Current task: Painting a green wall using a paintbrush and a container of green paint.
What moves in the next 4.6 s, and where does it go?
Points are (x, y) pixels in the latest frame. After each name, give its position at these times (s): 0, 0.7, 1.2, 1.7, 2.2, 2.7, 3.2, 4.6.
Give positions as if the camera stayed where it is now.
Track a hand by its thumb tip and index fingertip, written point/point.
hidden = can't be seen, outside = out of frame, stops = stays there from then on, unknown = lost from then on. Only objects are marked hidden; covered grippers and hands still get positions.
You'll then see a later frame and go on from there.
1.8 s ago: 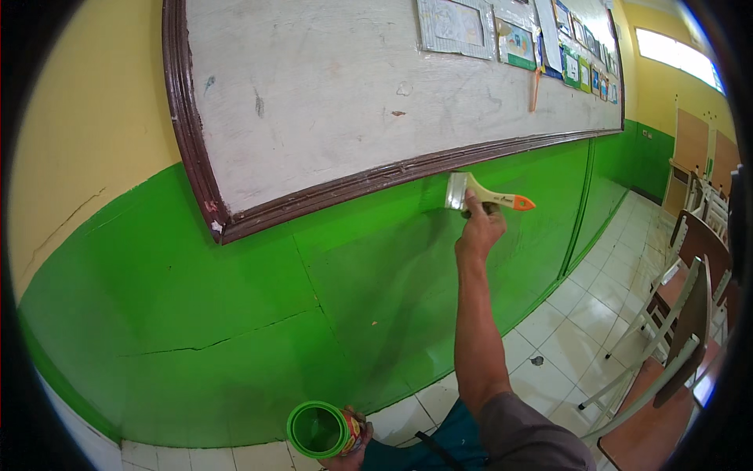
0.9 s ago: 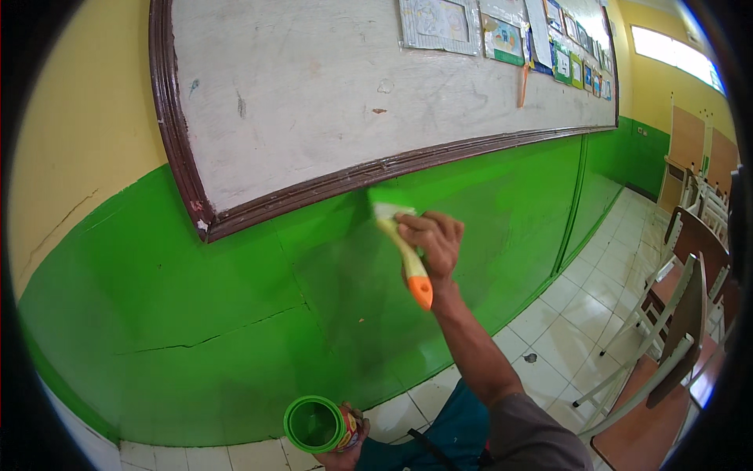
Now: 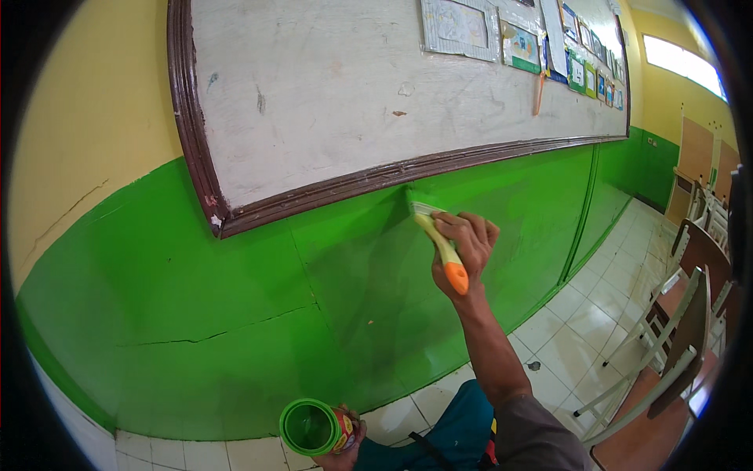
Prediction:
paintbrush with orange-tipped handle: (437, 233) (425, 226) (355, 265) (444, 239) (447, 220) (550, 209) (454, 339) (449, 344)
green paint can with red label: (318, 429) (317, 430) (319, 430) (319, 431) (324, 428) (333, 423) (384, 393) (424, 387)
left hand: (302, 429)/(326, 410) (302, 431)/(326, 412) (301, 426)/(333, 410) (300, 430)/(331, 413) (311, 429)/(336, 411) (315, 422)/(351, 404) (352, 393)/(377, 376) (382, 388)/(414, 372)
right hand: (432, 232)/(436, 227) (431, 232)/(438, 224) (343, 273)/(358, 266) (436, 237)/(448, 242) (439, 220)/(449, 218) (544, 205)/(550, 210) (453, 352)/(459, 333) (448, 355)/(445, 335)

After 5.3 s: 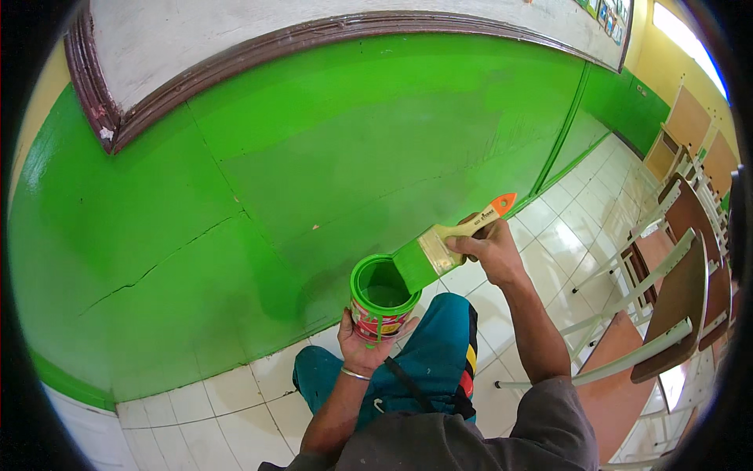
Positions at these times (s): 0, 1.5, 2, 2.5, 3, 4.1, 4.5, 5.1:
paintbrush with orange-tipped handle: (449, 240) (528, 105) (493, 115) (563, 99) (557, 98) (508, 112) (413, 133) (517, 125)
green paint can with red label: (384, 298) (315, 271) (324, 273) (317, 296) (311, 297) (284, 328) (275, 338) (285, 326)
left hand: (342, 309)/(377, 285) (304, 284)/(339, 264) (317, 286)/(346, 269) (325, 321)/(339, 304) (312, 323)/(342, 304) unknown
right hand: (452, 243)/(452, 228) (519, 104)/(520, 102) (483, 107)/(494, 98) (551, 90)/(558, 93) (544, 90)/(551, 88) (494, 103)/(505, 102) (400, 135)/(413, 125) (508, 119)/(519, 117)

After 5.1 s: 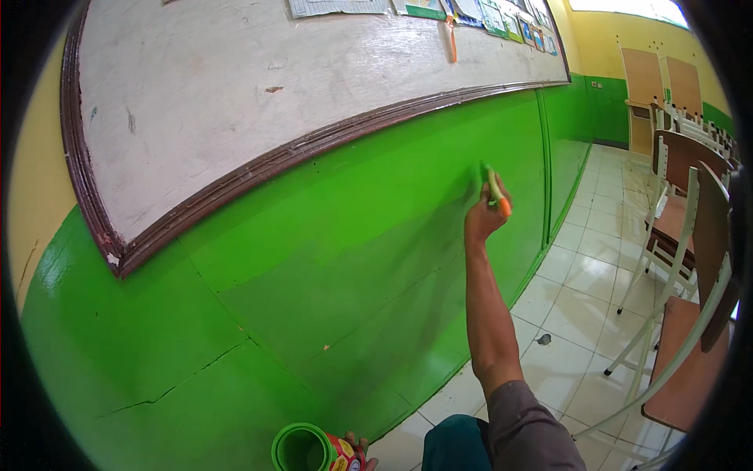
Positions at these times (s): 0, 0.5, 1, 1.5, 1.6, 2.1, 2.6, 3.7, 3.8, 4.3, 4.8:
paintbrush with orange-tipped handle: (493, 187) (444, 231) (509, 173) (479, 190) (477, 197) (522, 152) (438, 246) (351, 447) (349, 444) (360, 463) (356, 468)
green paint can with red label: (320, 444) (328, 433) (332, 422) (336, 421) (339, 420) (341, 418) (340, 443) (365, 450) (357, 452) (380, 453) (393, 459)
right hand: (483, 185)/(492, 178) (433, 236)/(435, 228) (503, 169)/(505, 170) (473, 190)/(479, 183) (472, 195)/(477, 187) (513, 149)/(515, 150) (433, 243)/(441, 232) (363, 453)/(348, 440) (363, 453)/(348, 440) (386, 457)/(383, 443) outside/(377, 465)

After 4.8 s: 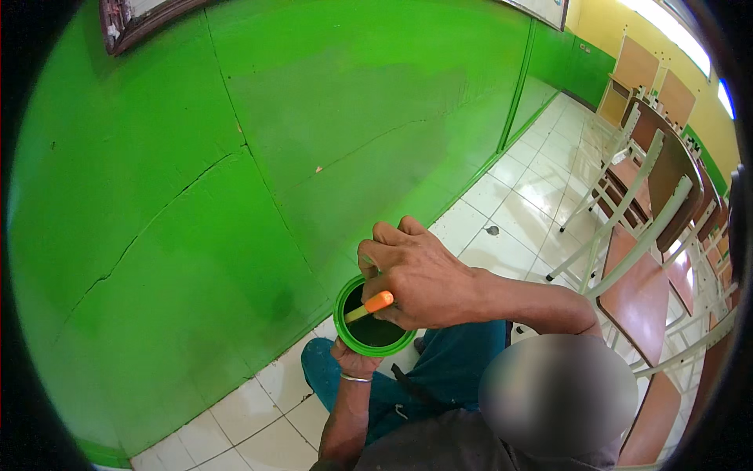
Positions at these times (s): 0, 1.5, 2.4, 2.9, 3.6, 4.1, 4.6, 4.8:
paintbrush with orange-tipped handle: (361, 311) (403, 238) (440, 179) (446, 127) (461, 131) (444, 150) (463, 118) (453, 119)
green paint can with red label: (375, 317) (376, 293) (372, 250) (338, 240) (333, 240) (329, 239) (326, 244) (322, 246)
left hand: (336, 337)/(354, 303) (347, 330)/(354, 293) (358, 281)/(361, 251) (334, 266)/(343, 236) unknown
right hand: (383, 312)/(385, 302) (413, 255)/(413, 241) (452, 177)/(441, 173) (446, 131)/(449, 123) (456, 133)/(462, 129) (440, 150)/(447, 142) (456, 118)/(463, 112) (449, 119)/(455, 111)

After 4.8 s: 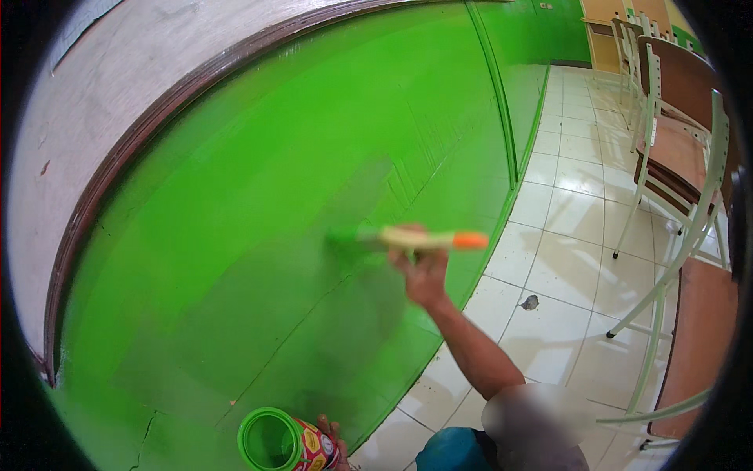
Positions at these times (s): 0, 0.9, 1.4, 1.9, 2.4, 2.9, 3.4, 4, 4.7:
paintbrush with orange-tipped handle: (400, 239) (460, 156) (463, 170) (470, 165) (405, 171) (384, 211) (485, 122) (296, 362) (339, 333)
green paint can with red label: (285, 443) (285, 451) (282, 451) (281, 452) (280, 453) (278, 459) (277, 462) outside outside
right hand: (394, 243)/(400, 225) (440, 163)/(453, 152) (442, 180)/(452, 167) (450, 176)/(459, 163) (392, 185)/(401, 168) (375, 216)/(383, 200) (463, 126)/(472, 120) (295, 362)/(290, 352) (342, 328)/(343, 320)

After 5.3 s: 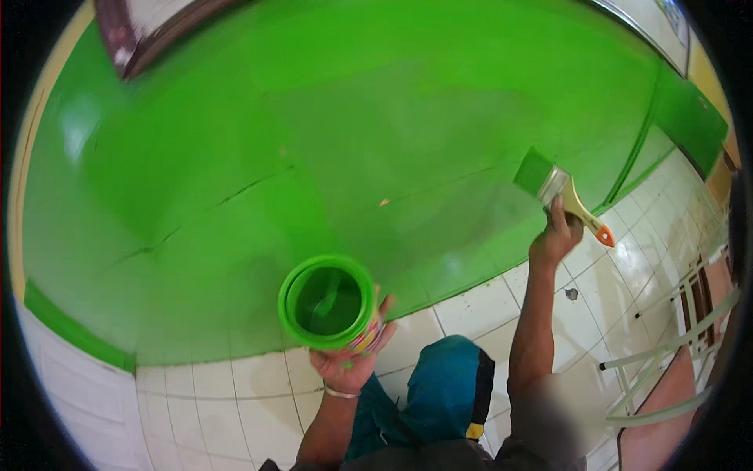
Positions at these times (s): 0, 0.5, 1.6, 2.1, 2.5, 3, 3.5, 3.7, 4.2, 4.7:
paintbrush with orange-tipped handle: (564, 197) (431, 387) (397, 398) (392, 396) (461, 395) (519, 405) (580, 336) (453, 316) (382, 343) (373, 345)
green paint can with red label: (333, 306) (341, 288) (328, 295) (322, 296) (315, 295) (327, 297) (362, 312) (373, 327) (388, 342) (393, 347)
left hand: (307, 346)/(347, 290) (310, 339)/(347, 281) (299, 340)/(334, 283) (294, 343)/(330, 285) (292, 340)/(325, 284) (304, 340)/(344, 286) (330, 353)/(380, 297) (337, 363)/(374, 316) (351, 376)/(374, 332) (349, 373)/(376, 331)
right hand: (560, 198)/(563, 190) (432, 413)/(398, 360) (409, 413)/(392, 386) (403, 413)/(394, 385) (477, 419)/(433, 373) (527, 419)/(516, 396) (582, 370)/(582, 298) (462, 354)/(478, 265) (382, 363)/(356, 336) (393, 356)/(366, 340)

